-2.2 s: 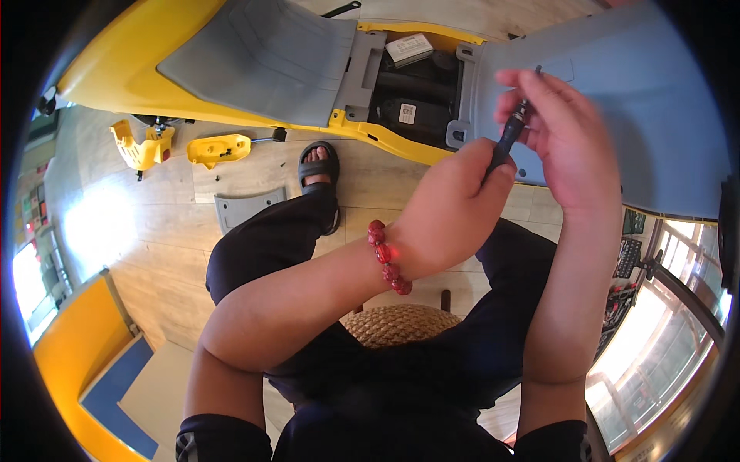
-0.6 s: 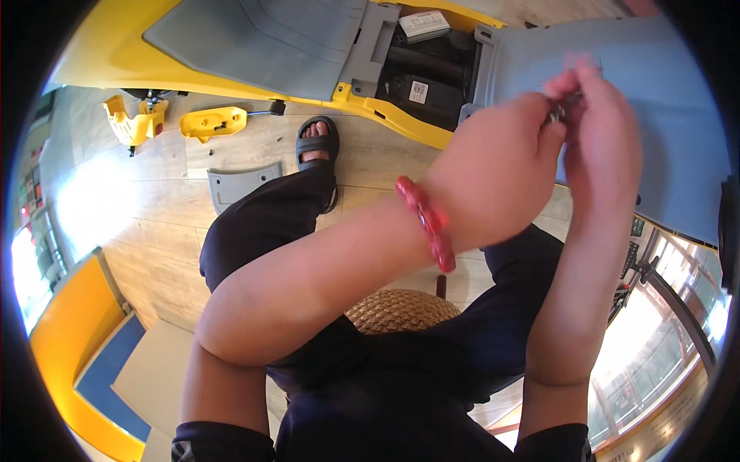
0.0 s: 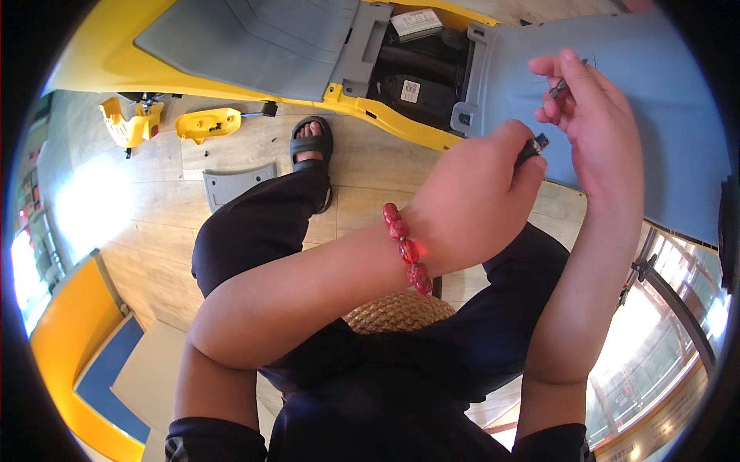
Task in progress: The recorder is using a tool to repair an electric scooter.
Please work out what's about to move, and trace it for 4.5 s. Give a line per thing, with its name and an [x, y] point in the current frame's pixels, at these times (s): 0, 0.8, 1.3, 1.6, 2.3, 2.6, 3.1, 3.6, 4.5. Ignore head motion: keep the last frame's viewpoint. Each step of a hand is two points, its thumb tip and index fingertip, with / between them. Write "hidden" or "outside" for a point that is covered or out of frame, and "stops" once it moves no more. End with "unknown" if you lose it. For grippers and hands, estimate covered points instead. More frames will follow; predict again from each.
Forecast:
black screwdriver handle: [527, 151] [516, 127] [507, 126] [506, 123] [514, 131] [512, 131] [514, 128] [516, 116] [527, 104]
metal screwdriver bit: [565, 81] [546, 96] [536, 99] [539, 94] [547, 103] [548, 104] [543, 103] [536, 97] [552, 80]
left hand: [535, 164]/[521, 159] [529, 140]/[517, 123] [521, 141]/[505, 128] [518, 138]/[505, 128] [526, 142]/[515, 125] [523, 143]/[512, 126] [523, 142]/[510, 120] [519, 134]/[510, 108] [526, 120]/[505, 118]
right hand: [566, 51]/[539, 66] [547, 66]/[520, 81] [545, 64]/[514, 81] [552, 55]/[519, 74] [560, 66]/[535, 81] [559, 65]/[533, 81] [550, 68]/[525, 85] [545, 64]/[518, 80] [566, 51]/[537, 53]

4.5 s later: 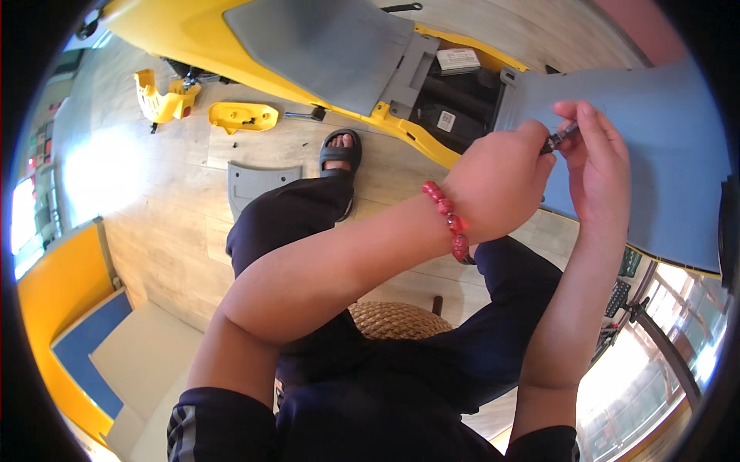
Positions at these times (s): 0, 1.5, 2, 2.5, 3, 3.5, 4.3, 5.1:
black screwdriver handle: [548, 146] [572, 138] [530, 128] [528, 130] [514, 128] [505, 118] hidden [541, 195]
metal screwdriver bit: [570, 128] [588, 130] [542, 125] [542, 125] [536, 120] hidden hidden hidden
left hand: [546, 158]/[529, 154] [568, 150]/[564, 138] [535, 140]/[529, 132] [532, 141]/[526, 132] [524, 137]/[514, 130] [513, 131]/[512, 123] [525, 145]/[529, 145] [552, 211]/[546, 203]
right hand: [583, 106]/[561, 105] [606, 109]/[576, 106] [560, 95]/[519, 105] [561, 93]/[516, 101] [557, 85]/[515, 97] [536, 88]/[497, 100] [551, 95]/[510, 104] [652, 245]/[631, 218]

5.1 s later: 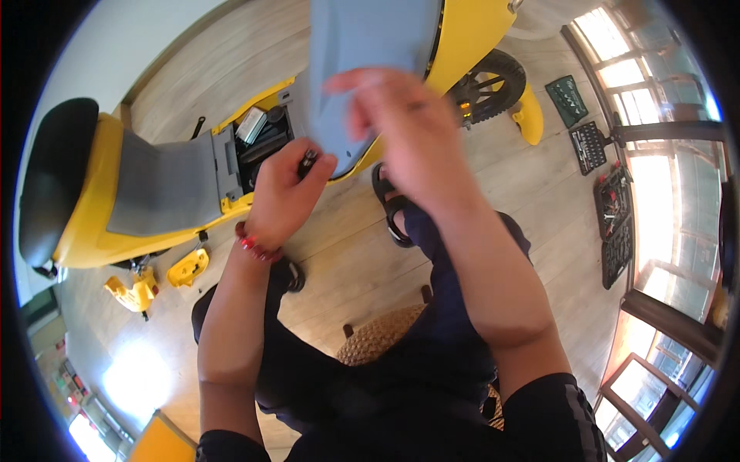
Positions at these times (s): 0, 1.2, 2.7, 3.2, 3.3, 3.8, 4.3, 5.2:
black screwdriver handle: [305, 164] [362, 87] [367, 56] [357, 74] [344, 78] [343, 77] [334, 83] [320, 90]
left hand: [328, 162]/[322, 162] [405, 114]/[339, 51] [425, 81]/[343, 19] [390, 100]/[352, 18] [377, 106]/[336, 20] [370, 107]/[339, 26] [374, 108]/[343, 25] [360, 103]/[335, 37]
right hand: [371, 78]/[333, 95] [501, 32]/[510, 11] [504, 24]/[504, 3] [515, 25]/[491, 18] [503, 32]/[515, 10] [509, 30]/[517, 12] [507, 27]/[514, 10] [510, 32]/[520, 8]

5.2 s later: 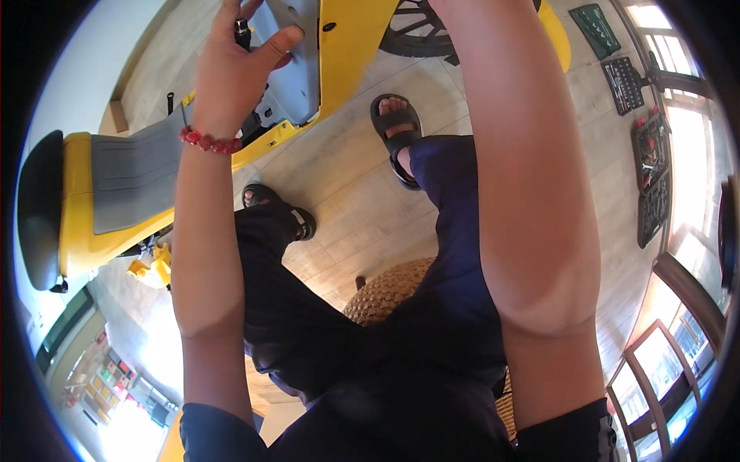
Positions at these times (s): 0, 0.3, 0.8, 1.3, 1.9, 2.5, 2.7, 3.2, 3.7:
black screwdriver handle: [242, 33] [248, 37] [266, 60] [279, 57] [282, 54] [322, 85] [322, 85] [315, 96] [323, 91]
left hand: [295, 32]/outside [295, 37]/outside [311, 80]/outside [315, 81]/[276, 3] [318, 74]/outside [345, 97]/[290, 61] [341, 97]/[290, 65] [327, 116]/[295, 61] [333, 109]/[297, 62]

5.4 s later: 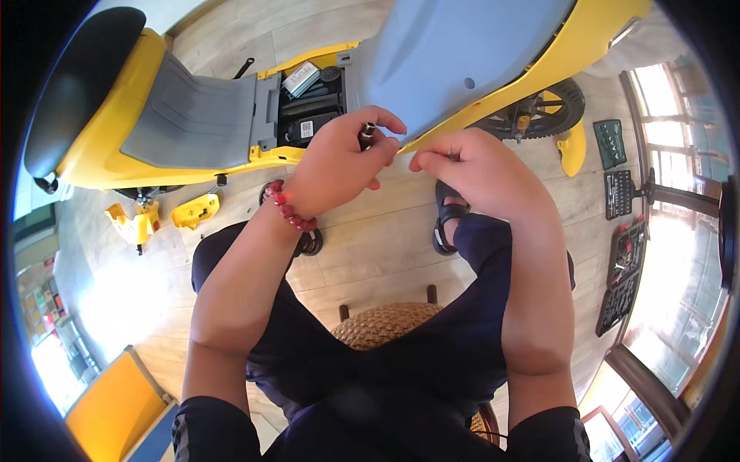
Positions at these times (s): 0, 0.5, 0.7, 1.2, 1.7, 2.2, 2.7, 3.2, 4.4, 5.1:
black screwdriver handle: [365, 137] [361, 139] [358, 132] [370, 123] [393, 124] [381, 126] [377, 117] [365, 122] [364, 107] [368, 112]
metal screwdriver bit: hidden [408, 97] [404, 82] [400, 81] [414, 92] [411, 103] [409, 95] [405, 85] [414, 71] [411, 76]
left hand: [394, 147]/[399, 136] [366, 136]/[378, 115] [360, 137]/[371, 110] [378, 134]/[382, 115] [400, 134]/[405, 116] [393, 138]/[395, 115] [388, 124]/[386, 106] [388, 127]/[386, 108] [383, 113]/[378, 91] [385, 117]/[382, 97]
right hand: [427, 160]/[425, 169] [411, 107]/[388, 107] [406, 94]/[383, 87] [413, 75]/[397, 63] [425, 77]/[419, 70] [423, 90]/[423, 86] [416, 83]/[413, 83] [405, 80]/[400, 79] [405, 78]/[408, 71] [412, 67]/[411, 70]

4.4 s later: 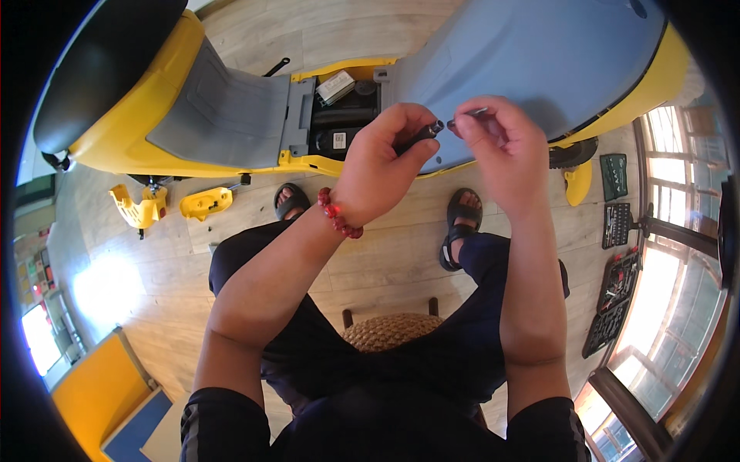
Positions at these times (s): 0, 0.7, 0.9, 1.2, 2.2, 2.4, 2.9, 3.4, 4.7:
black screwdriver handle: [416, 137] [419, 143] [418, 142] [418, 146] [438, 146] [449, 150] [447, 142] [448, 143] [447, 129]
metal screwdriver bit: [469, 115] [466, 119] [463, 123] [463, 127] [475, 132] [479, 137] [477, 130] [478, 131] [472, 120]
left hand: [433, 146]/[431, 125] [434, 150]/[434, 131] [434, 150]/[436, 128] [434, 153]/[435, 133] [442, 156]/[441, 137] [448, 162]/[446, 143] [440, 154]/[439, 137] [440, 159]/[437, 143] [430, 160]/[425, 139]
right hand: [461, 121]/[464, 114] [469, 112]/[466, 113] [473, 113]/[469, 112] [468, 119]/[465, 120] [477, 108]/[468, 129] [480, 108]/[476, 138] [482, 102]/[465, 125] [484, 99]/[475, 134] [476, 92]/[461, 120]

